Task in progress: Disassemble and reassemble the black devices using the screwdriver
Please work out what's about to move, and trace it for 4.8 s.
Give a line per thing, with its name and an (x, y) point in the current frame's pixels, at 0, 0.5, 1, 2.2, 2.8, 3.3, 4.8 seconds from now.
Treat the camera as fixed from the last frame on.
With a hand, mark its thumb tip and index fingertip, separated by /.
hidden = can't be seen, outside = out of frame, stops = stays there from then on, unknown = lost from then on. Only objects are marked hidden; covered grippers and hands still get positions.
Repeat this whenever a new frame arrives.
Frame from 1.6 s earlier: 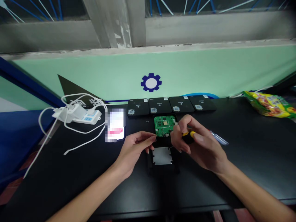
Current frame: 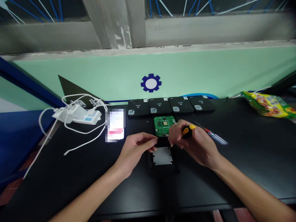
yellow and black screwdriver: (184, 134) (185, 133) (186, 130) (194, 140) (186, 147) (186, 152) (182, 148)
left hand: (160, 139)/(159, 140) (156, 136)/(157, 137) stops
right hand: (192, 130)/(179, 141) (189, 126)/(179, 132) (192, 127)/(183, 130) (199, 127)/(194, 141) (178, 152)/(182, 157) (177, 159)/(180, 161) (180, 163)/(173, 160)

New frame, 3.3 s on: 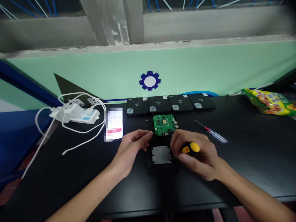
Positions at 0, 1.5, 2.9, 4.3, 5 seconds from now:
yellow and black screwdriver: (185, 151) (180, 148) (188, 158) (196, 157) (196, 159)
right hand: (176, 158)/(179, 161) (179, 163)/(172, 160) (211, 177)/(185, 162) (198, 145)/(196, 177) (198, 152)/(194, 178)

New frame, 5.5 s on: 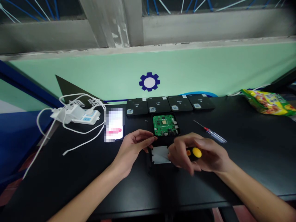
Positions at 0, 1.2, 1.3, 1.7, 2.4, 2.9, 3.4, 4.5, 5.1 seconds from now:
yellow and black screwdriver: (189, 154) (188, 156) (188, 156) (191, 160) (189, 158) (183, 136) (186, 134) stops
left hand: (157, 137)/(154, 135) (158, 140)/(155, 138) (158, 140)/(155, 139) (158, 141)/(155, 138) (159, 142)/(157, 137) (162, 144)/(157, 134) (163, 147)/(157, 132) (159, 148)/(156, 132) (158, 147)/(155, 130)
right hand: (194, 141)/(187, 168) (199, 167)/(187, 160) (198, 166)/(184, 162) (206, 191)/(188, 168) (202, 190)/(189, 155) (174, 132)/(176, 145) (186, 123)/(184, 135) (187, 124)/(185, 135) (181, 130)/(181, 138)

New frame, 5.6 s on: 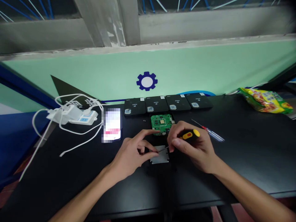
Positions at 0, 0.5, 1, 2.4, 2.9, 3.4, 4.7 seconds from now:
yellow and black screwdriver: (182, 139) (164, 142) (148, 145) (149, 147) (146, 155) (144, 147) hidden
black device cover with metal plate and label: (160, 155) (160, 157) (158, 161) (159, 157) stops
left hand: (159, 153)/(159, 134) (153, 154)/(151, 146) (148, 151)/(145, 152) (151, 157)/(154, 153) (146, 151)/(150, 153) (156, 162)/(151, 152) (156, 165)/(151, 153)
right hand: (171, 140)/(173, 144) (151, 153)/(150, 149) (135, 157)/(141, 167) (145, 170)/(150, 146) (145, 176)/(143, 172) (139, 144)/(147, 163) (142, 144)/(143, 144)

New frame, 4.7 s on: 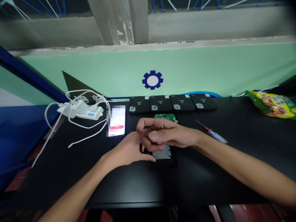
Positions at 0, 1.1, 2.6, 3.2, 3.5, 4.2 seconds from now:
yellow and black screwdriver: hidden (150, 150) (176, 128) (219, 127) (216, 128) (217, 131)
left hand: (158, 161)/(154, 149) (158, 161)/(155, 149) (159, 158)/(159, 145) (159, 161)/(159, 146) (160, 162)/(160, 147) (160, 154)/(161, 140)
right hand: (148, 138)/(148, 139) (145, 150)/(145, 159) (171, 141)/(167, 136) (219, 129)/(216, 125) (218, 130)/(215, 126) (176, 140)/(170, 136)

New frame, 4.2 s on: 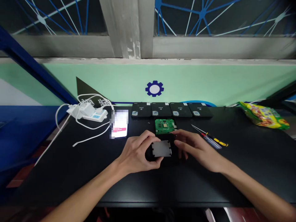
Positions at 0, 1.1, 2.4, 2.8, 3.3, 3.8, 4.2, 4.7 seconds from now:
black device cover with metal plate and label: (161, 149) (174, 141) (178, 134) (168, 145) stops
black device shell with green circuit board: (165, 126) (165, 126) (164, 145) (166, 155) (166, 156) (166, 156) (166, 153) (166, 152)
left hand: (160, 155)/(161, 141) (164, 147)/(163, 147) (160, 164)/(161, 124) (160, 163)/(162, 125) (161, 165)/(162, 126) (161, 165)/(162, 127) (161, 161)/(162, 125) (157, 134)/(158, 134)
right hand: (175, 141)/(169, 138) (185, 127)/(172, 145) (184, 151)/(179, 128) (175, 163)/(167, 139) (174, 162)/(165, 142) (172, 162)/(164, 143) (171, 140)/(171, 128) (170, 139)/(168, 129)

